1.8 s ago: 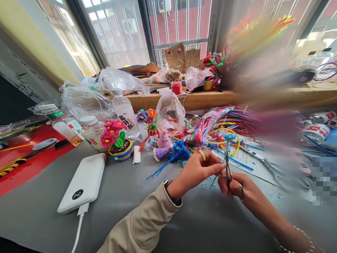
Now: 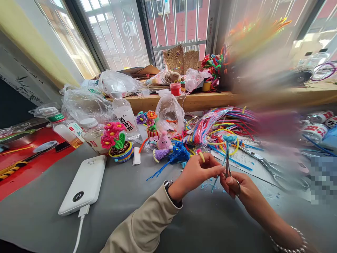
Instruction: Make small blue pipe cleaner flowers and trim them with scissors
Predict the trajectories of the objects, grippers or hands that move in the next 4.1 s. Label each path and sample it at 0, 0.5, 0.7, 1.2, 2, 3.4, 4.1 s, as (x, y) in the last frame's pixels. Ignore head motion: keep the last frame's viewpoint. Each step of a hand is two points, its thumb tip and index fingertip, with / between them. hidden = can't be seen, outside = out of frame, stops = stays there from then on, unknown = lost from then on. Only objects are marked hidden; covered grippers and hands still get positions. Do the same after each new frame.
right hand: (224, 177)/(231, 192) (226, 173)/(232, 193) (233, 176)/(222, 189) (227, 173)/(224, 189) (226, 175)/(228, 193) (234, 187)/(229, 200) (230, 180)/(233, 195)

